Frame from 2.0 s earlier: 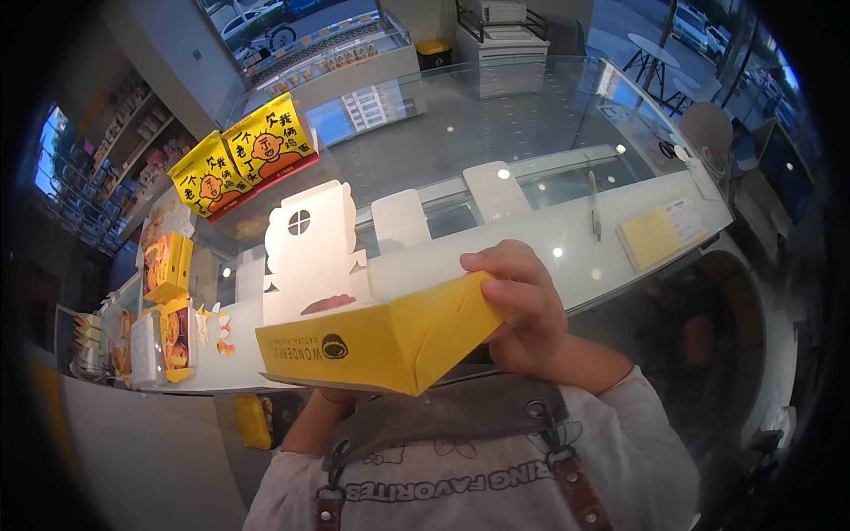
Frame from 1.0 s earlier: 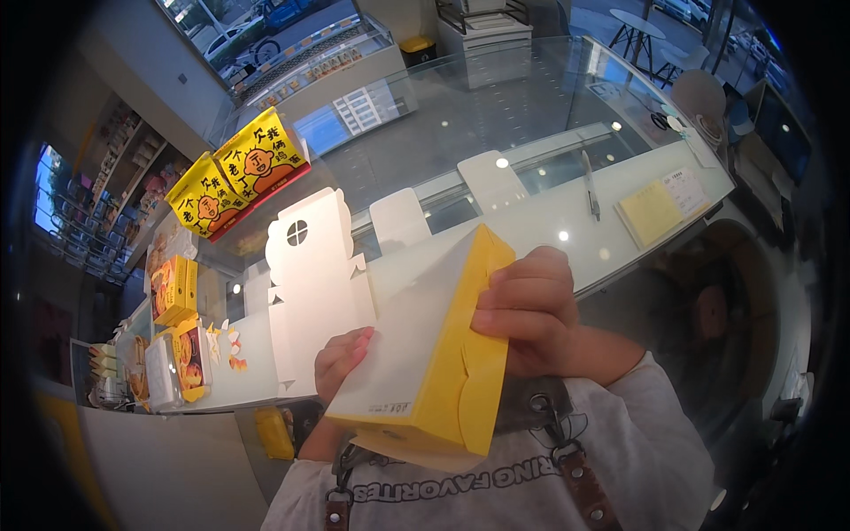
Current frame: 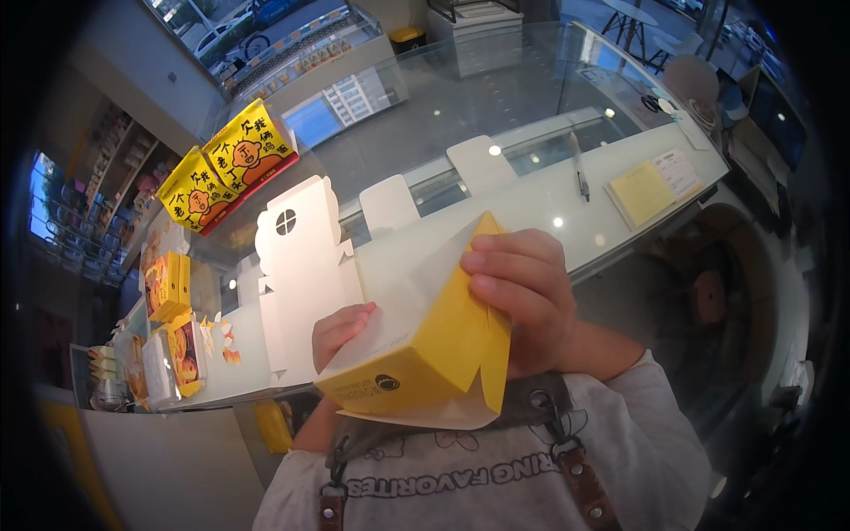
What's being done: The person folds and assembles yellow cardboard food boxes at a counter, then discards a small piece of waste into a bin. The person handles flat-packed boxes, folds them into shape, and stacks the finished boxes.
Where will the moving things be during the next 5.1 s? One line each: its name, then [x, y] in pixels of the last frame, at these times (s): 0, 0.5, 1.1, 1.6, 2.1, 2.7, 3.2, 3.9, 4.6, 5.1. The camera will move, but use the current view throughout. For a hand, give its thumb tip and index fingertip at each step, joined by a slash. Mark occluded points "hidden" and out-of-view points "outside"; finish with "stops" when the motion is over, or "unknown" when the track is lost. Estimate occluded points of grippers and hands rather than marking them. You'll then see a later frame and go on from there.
yellow custard tart box: [418, 332] [416, 332] [416, 324] [396, 334] [345, 308] [328, 341] [314, 357] [144, 281] [156, 272] [160, 270]
left hand: [371, 335]/[363, 318] [374, 337]/[356, 324] [371, 326]/[356, 318] [352, 323]/[345, 305] [315, 364]/[304, 314] [295, 369]/[258, 331] [265, 360]/[254, 340] [125, 314]/[126, 312] [132, 294]/[123, 301] [160, 261]/[154, 249]
right hand: [461, 319]/[469, 279] [467, 315]/[464, 309] [460, 309]/[459, 307] [465, 345]/[467, 312] [418, 296]/[423, 278] [375, 315]/[344, 247] [344, 323]/[330, 278] [373, 300]/[372, 271] [413, 280]/[410, 264] [407, 284]/[405, 271]

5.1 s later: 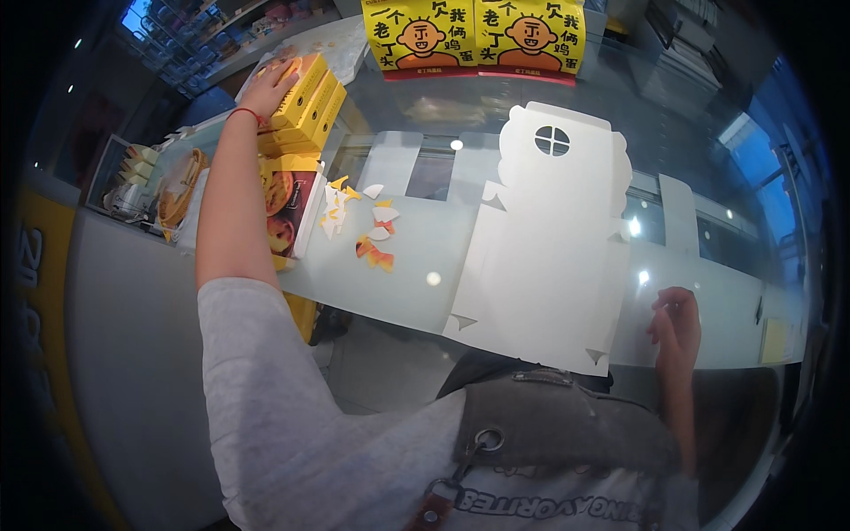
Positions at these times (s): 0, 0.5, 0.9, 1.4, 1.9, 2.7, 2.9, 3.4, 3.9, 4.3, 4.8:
flat-pack yellow box with white inside: [547, 239] [547, 239] [547, 239] [547, 239] [547, 239] [582, 245] [596, 245] [590, 225] [618, 236] [595, 232] [738, 164]
left hand: [294, 78]/[290, 60] [293, 78]/[290, 67] [291, 75]/[291, 68] [281, 69]/[278, 61] [311, 58]/[308, 39] [549, 297]/[525, 226] [577, 309]/[558, 237] [599, 310]/[578, 242] [617, 301]/[611, 268] [645, 269]/[617, 277] [765, 211]/[761, 212]
right hand: [660, 310]/[663, 295] [660, 320]/[663, 306] [660, 323]/[661, 310] [671, 328]/[672, 315] [671, 333]/[672, 320] [625, 332]/[638, 282] [628, 337]/[640, 281] [599, 340]/[615, 276] [645, 334]/[667, 280] [673, 344]/[676, 324] [745, 306]/[775, 270]

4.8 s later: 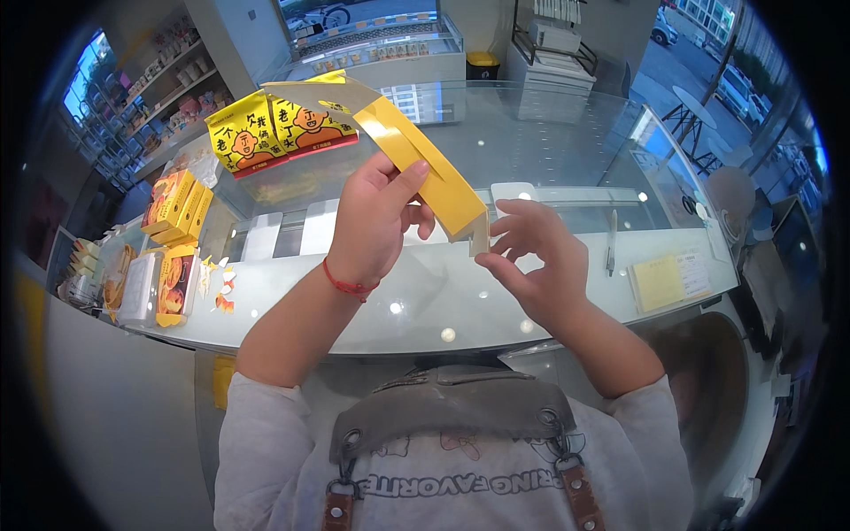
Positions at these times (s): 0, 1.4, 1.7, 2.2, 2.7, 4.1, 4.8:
flat-pack yellow box with white inside: [392, 143] [347, 193] [350, 198] [346, 195] [345, 194] [355, 174] [351, 174]
left hand: [415, 162]/[430, 165] [412, 159]/[420, 128] [422, 159]/[428, 131] [418, 154]/[425, 129] [422, 159]/[426, 132] [395, 142]/[443, 143] [399, 148]/[449, 158]
right hand: [485, 257]/[502, 204] [484, 171]/[455, 152] [482, 172]/[454, 150] [482, 167]/[449, 141] [475, 170]/[449, 144] [458, 164]/[469, 87] [450, 166]/[469, 105]

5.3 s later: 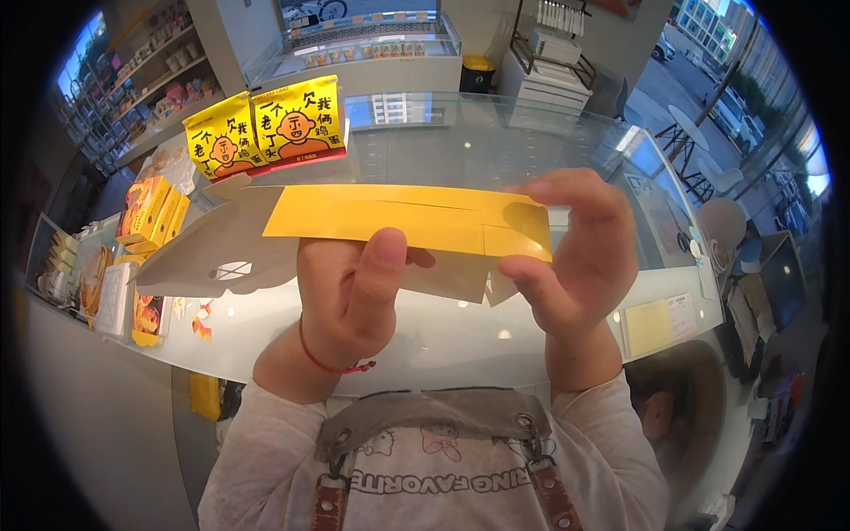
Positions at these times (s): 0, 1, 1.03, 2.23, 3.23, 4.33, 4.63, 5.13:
flat-pack yellow box with white inside: [359, 232] [440, 245] [444, 248] [432, 291] [444, 304] [450, 292] [431, 290] [439, 283]
left hand: [392, 223]/[445, 209] [407, 215]/[426, 184] [417, 221]/[436, 192] [456, 251]/[471, 250] [463, 276]/[489, 267] [478, 255]/[488, 233] [458, 237]/[468, 201] [466, 271]/[457, 176]
right hand: [476, 261]/[535, 189] [499, 263]/[493, 152] [503, 243]/[496, 147] [475, 282]/[457, 260] [475, 305]/[475, 273] [491, 281]/[480, 260] [494, 262]/[479, 233] [484, 232]/[470, 215]

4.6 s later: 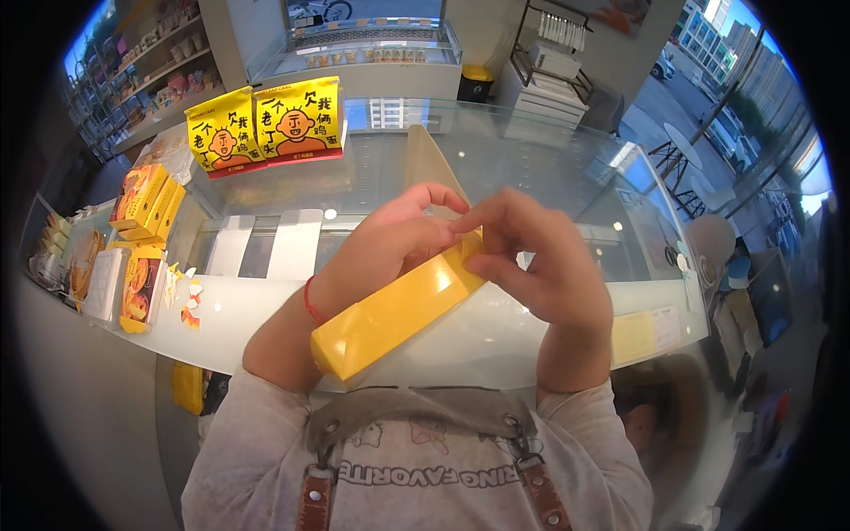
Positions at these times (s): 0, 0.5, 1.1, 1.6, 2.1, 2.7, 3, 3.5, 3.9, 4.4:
flat-pack yellow box with white inside: [418, 285] [427, 279] [421, 299] [406, 308] [400, 274] [383, 247] [380, 249] [370, 261] [371, 250] [359, 212]
left hand: [447, 235]/[458, 203] [453, 266]/[449, 178] [451, 275]/[457, 172] [447, 287]/[452, 167] [407, 199]/[416, 144] [418, 175]/[443, 151] [435, 202]/[452, 173] [458, 224]/[451, 196] [428, 189]/[423, 162] [350, 140]/[355, 111]
right hand: [481, 261]/[467, 233] [472, 232]/[460, 216] [481, 267]/[476, 253] [478, 332]/[468, 275] [442, 299]/[443, 198] [429, 276]/[457, 194] [431, 262]/[452, 210] [423, 271]/[441, 220] [423, 254]/[470, 163] [404, 328]/[430, 172]

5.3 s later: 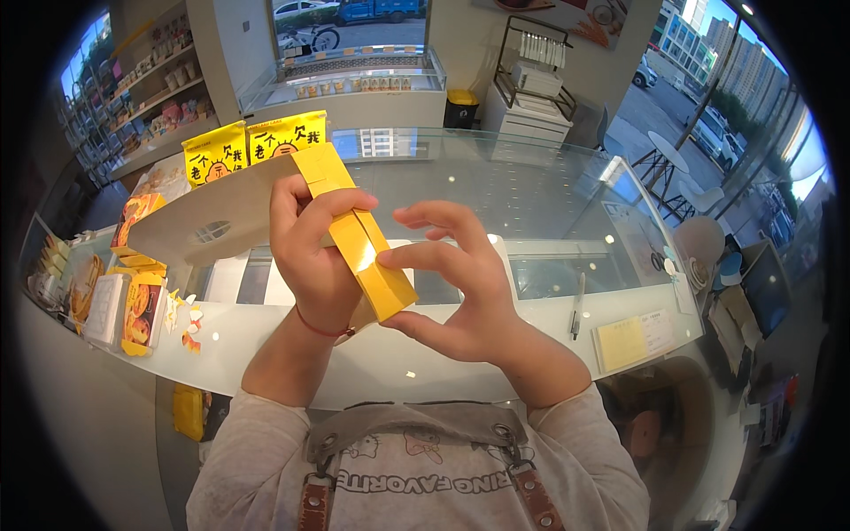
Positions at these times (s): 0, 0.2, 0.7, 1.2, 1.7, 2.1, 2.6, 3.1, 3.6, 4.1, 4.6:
flat-pack yellow box with white inside: [319, 226] [321, 225] [319, 225] [349, 245] [361, 331] [364, 341] [363, 339] [369, 329] [372, 329] stops
left hand: [377, 215]/[368, 200] [379, 216]/[373, 201] [378, 206]/[364, 151] [410, 365]/[420, 313] [399, 403]/[405, 390] [409, 408]/[406, 404] [411, 386]/[412, 383] [410, 377]/[422, 376] [408, 381]/[424, 382] [410, 383]/[423, 382] [418, 386]/[423, 382]
right hand: [392, 319]/[391, 263] [392, 316]/[393, 258] [399, 252]/[424, 202] [464, 187]/[464, 188] [448, 300]/[442, 298] [440, 304]/[440, 301] [465, 327]/[461, 312] [460, 400]/[457, 395] [452, 392]/[456, 390] [447, 390]/[449, 388] [436, 390]/[442, 388]

